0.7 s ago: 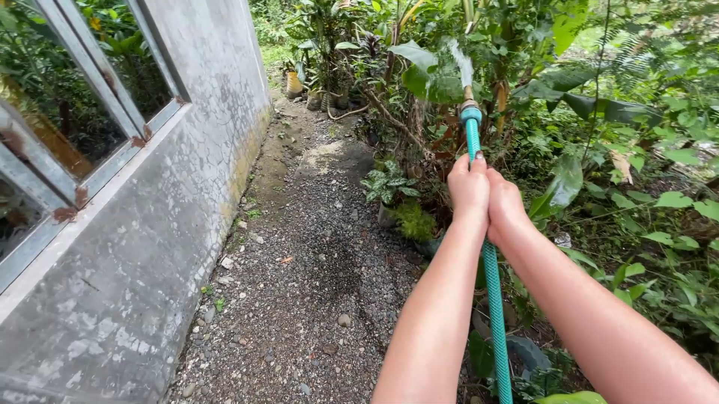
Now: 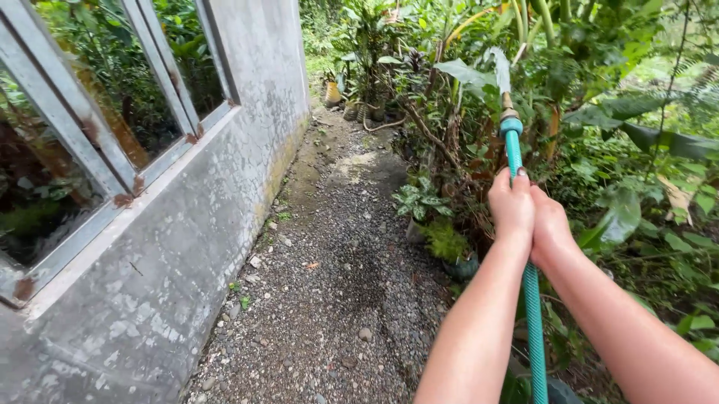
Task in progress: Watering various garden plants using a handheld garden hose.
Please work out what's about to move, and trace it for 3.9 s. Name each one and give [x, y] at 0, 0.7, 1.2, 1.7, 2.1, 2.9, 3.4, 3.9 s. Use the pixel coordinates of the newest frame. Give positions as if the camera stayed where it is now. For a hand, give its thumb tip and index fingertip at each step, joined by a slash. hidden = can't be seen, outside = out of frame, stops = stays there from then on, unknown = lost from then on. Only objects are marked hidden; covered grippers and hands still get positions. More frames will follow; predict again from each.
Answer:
teal garden hose with brass nozzle: [521, 202] [495, 169] [489, 156] [490, 149] [489, 154] [485, 145] [481, 151] [479, 156]
left hand: [525, 172]/[519, 165] [493, 145]/[500, 141] [488, 132]/[496, 132] [491, 124]/[499, 125] [488, 131]/[496, 132] [485, 127]/[494, 122] [481, 131]/[475, 124] [480, 135]/[476, 128]
right hand: [533, 191]/[517, 197] [500, 161]/[488, 167] [495, 146]/[483, 151] [497, 140]/[487, 147] [495, 145]/[484, 152] [492, 143]/[482, 151] [485, 147]/[476, 156] [488, 148]/[477, 157]

